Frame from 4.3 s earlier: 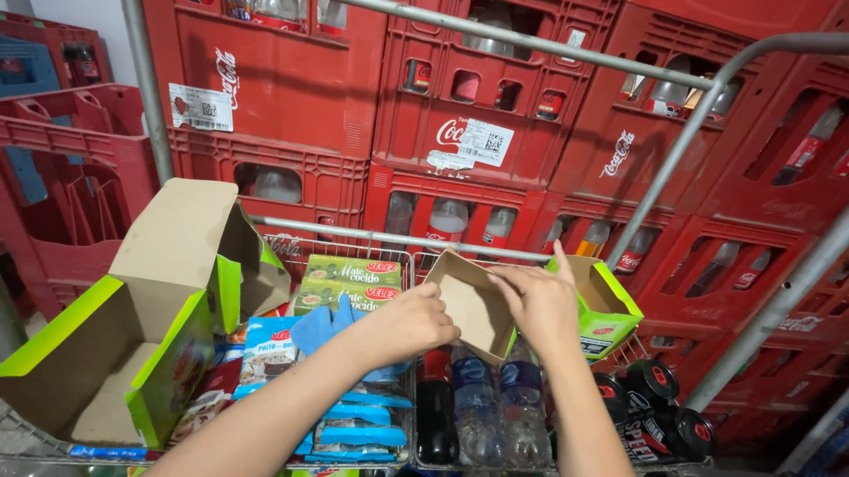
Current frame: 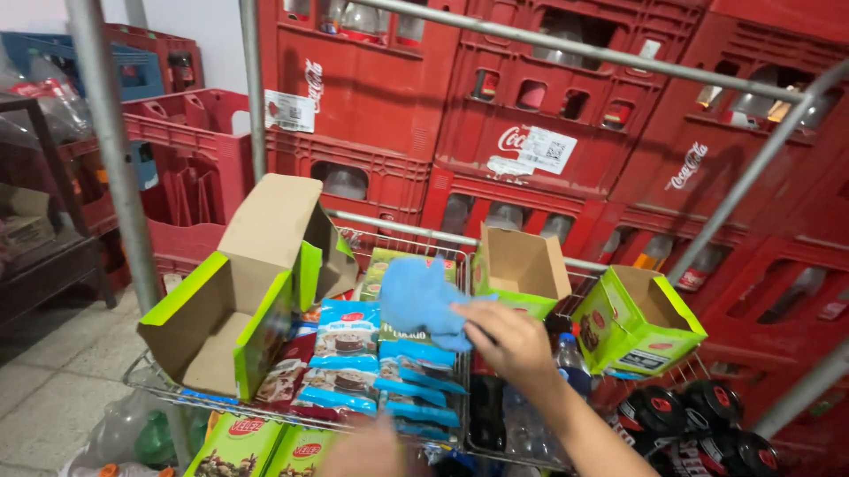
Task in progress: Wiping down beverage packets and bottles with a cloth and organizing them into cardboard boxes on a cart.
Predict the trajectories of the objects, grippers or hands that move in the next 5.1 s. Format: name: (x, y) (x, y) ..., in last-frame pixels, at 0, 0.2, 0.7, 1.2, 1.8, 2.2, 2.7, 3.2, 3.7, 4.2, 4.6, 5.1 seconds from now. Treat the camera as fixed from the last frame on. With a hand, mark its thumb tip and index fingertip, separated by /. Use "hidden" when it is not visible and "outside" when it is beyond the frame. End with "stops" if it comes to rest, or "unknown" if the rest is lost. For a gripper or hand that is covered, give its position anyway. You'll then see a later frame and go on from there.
blue cleaning cloth: (422, 299) (449, 292) (440, 247) (423, 259) (406, 251) stops
blue Velez packet: (417, 354) (417, 354) (417, 354) (417, 354) (417, 354) (417, 354) (417, 354) (437, 336) (484, 269) (464, 271) (457, 247) (536, 219)
left hand: (412, 465)/(387, 424) (461, 372)/(443, 289) (416, 272)/(427, 232) (404, 255)/(403, 218) (402, 265)/(403, 260) (409, 274)/(398, 271) (456, 274)/(443, 269) (452, 282)/(425, 287) (446, 239)/(429, 288) (466, 258)/(471, 271) (445, 233)/(461, 237) (454, 250)/(473, 254)
right hand: (464, 325)/(454, 310) (489, 316)/(482, 302) (512, 297)/(504, 272) (501, 296)/(493, 281) (455, 319)/(471, 325) (420, 374)/(433, 354) (438, 373)/(441, 367) (455, 336)/(460, 340) (498, 273)/(507, 287) (471, 309)/(468, 309) (486, 285)/(495, 275) (554, 244)/(543, 252)

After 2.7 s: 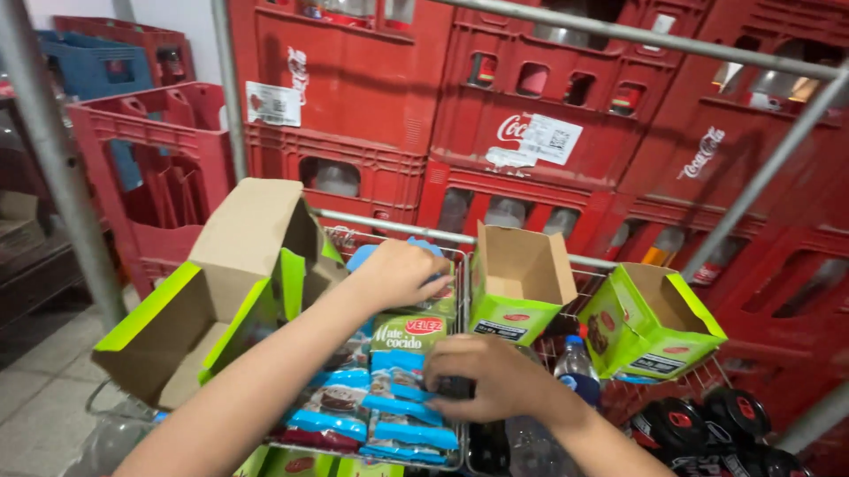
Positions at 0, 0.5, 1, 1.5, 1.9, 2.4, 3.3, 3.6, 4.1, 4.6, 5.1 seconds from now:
blue Velez packet: (402, 372) (429, 350) (479, 276) (458, 278) (449, 252) (535, 219) (508, 277) (507, 294) stops
left hand: (449, 281)/(435, 276) (444, 291)/(416, 296) (435, 245)/(418, 299) (457, 267)/(465, 279) (433, 240)/(452, 243) (444, 258)/(466, 260) (472, 332)/(487, 302) (472, 334)/(485, 288) (465, 319)/(474, 280) (443, 301)/(447, 272) (442, 300)/(445, 279)
right hand: (426, 400)/(430, 393) (447, 353)/(452, 358) (493, 283)/(503, 298) (464, 323)/(461, 323) (480, 295)/(491, 283) (556, 248)/(543, 257) (529, 280)/(530, 292) (538, 265)/(544, 276) (506, 302)/(521, 294) (497, 318)/(499, 287) (397, 440)/(379, 396)

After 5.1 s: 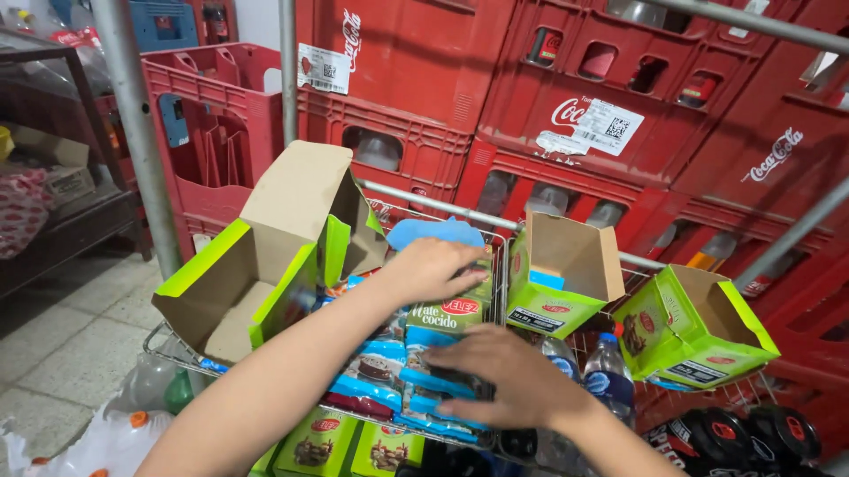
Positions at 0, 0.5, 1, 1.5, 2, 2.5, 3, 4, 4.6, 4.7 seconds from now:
blue Velez packet: (435, 362) (463, 339) (622, 226) (555, 266) (547, 276) stops
blue Velez packet: (438, 404) (438, 404) (438, 404) (438, 404) (438, 404) (438, 404) (446, 379) (489, 305) (571, 250) (563, 257)
left hand: (487, 277)/(490, 258) (481, 257)/(477, 265) (485, 250)/(488, 266) (478, 256)/(486, 269) (479, 257)/(485, 271) (481, 263)/(485, 270) (486, 261)/(465, 281) (478, 272)/(480, 269) (481, 278)/(481, 277) (480, 277)/(481, 277)
right hand: (441, 407)/(422, 363) (489, 328)/(473, 317) (651, 233)/(652, 226) (566, 271)/(559, 256) (559, 275)/(566, 308) (477, 364)/(481, 340) (470, 412)/(434, 363) (498, 321)/(495, 288) (583, 259)/(579, 247) (575, 266)/(569, 252)

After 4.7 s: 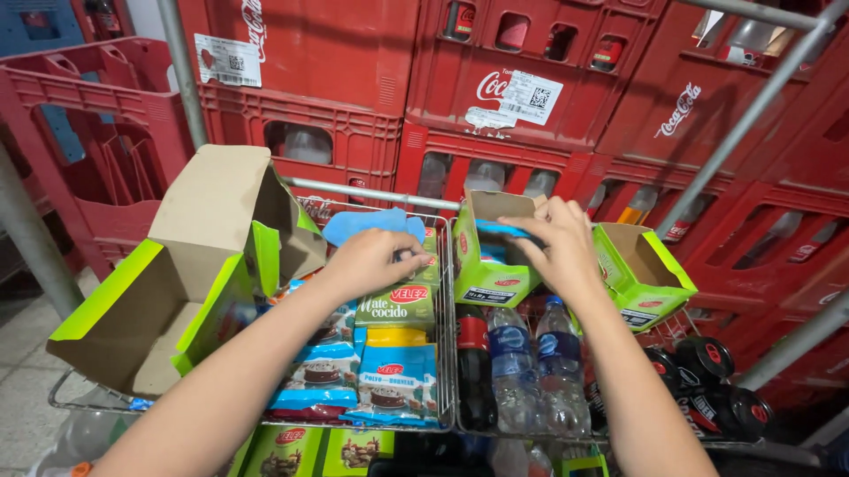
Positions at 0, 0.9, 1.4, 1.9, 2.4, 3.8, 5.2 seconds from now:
blue Velez packet: (501, 231) (492, 252) stops
blue Velez packet: (334, 327) (334, 327) (339, 327) (343, 326) (348, 325) (344, 318) (514, 235)
left hand: (421, 263)/(423, 263) (421, 260)/(419, 262) (439, 255)/(430, 256) (382, 335)/(392, 309) (351, 377)/(355, 313) (317, 358)/(352, 340) (525, 199)/(528, 203)
right hand: (512, 239)/(505, 225) (499, 254)/(500, 263) (414, 345)/(441, 343) (430, 330)/(455, 329) (427, 338)/(448, 335) (431, 346)/(443, 347) (553, 213)/(560, 220)

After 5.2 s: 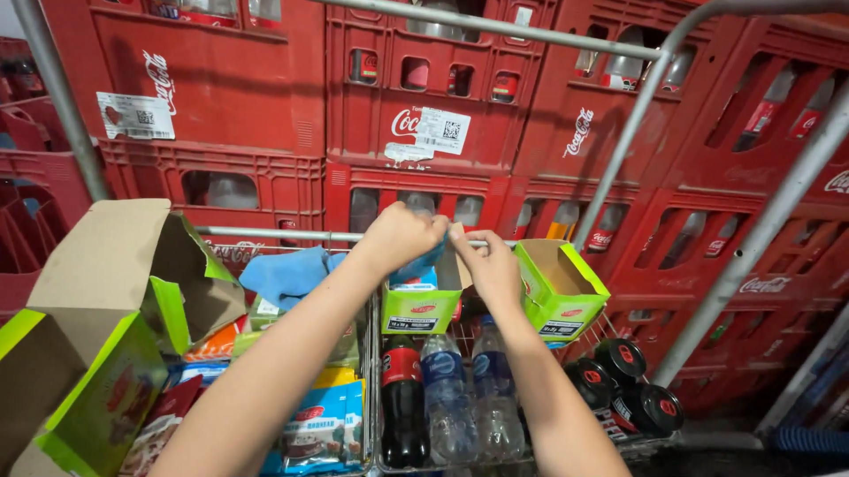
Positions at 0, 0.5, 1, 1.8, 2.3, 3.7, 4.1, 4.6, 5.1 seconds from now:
blue Velez packet: (422, 260) (435, 273) (426, 279) (409, 279) (409, 279) (409, 279) hidden hidden hidden
blue Velez packet: (234, 436) (234, 436) (234, 436) (234, 436) (240, 423) (424, 243) (420, 271) (416, 283) (407, 278)
left hand: (429, 225)/(433, 228) (441, 291)/(432, 264) (419, 265)/(415, 269) (258, 404)/(269, 382) outside/(237, 424) (423, 232)/(410, 235) (428, 235)/(424, 243) (424, 287)/(416, 274) (349, 251)/(351, 244)
right hand: (453, 235)/(465, 241) (448, 246)/(460, 242) (449, 246)/(458, 243) (447, 242)/(451, 256) (445, 244)/(450, 259) (455, 244)/(453, 251) (454, 246)/(453, 253) (453, 245)/(451, 254) (457, 243)/(468, 229)

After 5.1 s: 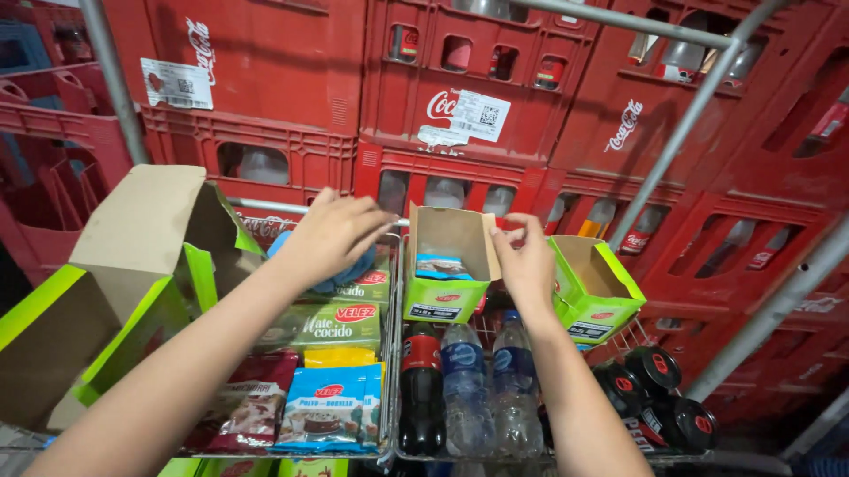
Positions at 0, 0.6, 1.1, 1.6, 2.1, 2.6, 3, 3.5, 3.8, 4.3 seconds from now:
blue Velez packet: (326, 408) (326, 408) (326, 408) (318, 390) (322, 386) (328, 380) (325, 383) (394, 290) (477, 200) (439, 248)
left hand: (387, 232)/(389, 225) (362, 267)/(380, 235) (359, 269)/(371, 247) (362, 273)/(369, 253) (361, 272)/(370, 254) (362, 271)/(366, 258) (363, 272)/(367, 263) (364, 275)/(363, 270) (366, 269)/(381, 241) (383, 283)/(410, 257)
right hand: (496, 232)/(508, 219) (343, 403)/(336, 365) (316, 442)/(285, 413) (315, 414)/(291, 391) (311, 426)/(288, 396) (333, 409)/(301, 379) (334, 421)/(335, 393) (404, 304)/(408, 284) (493, 209)/(494, 202) (456, 247)/(453, 239)

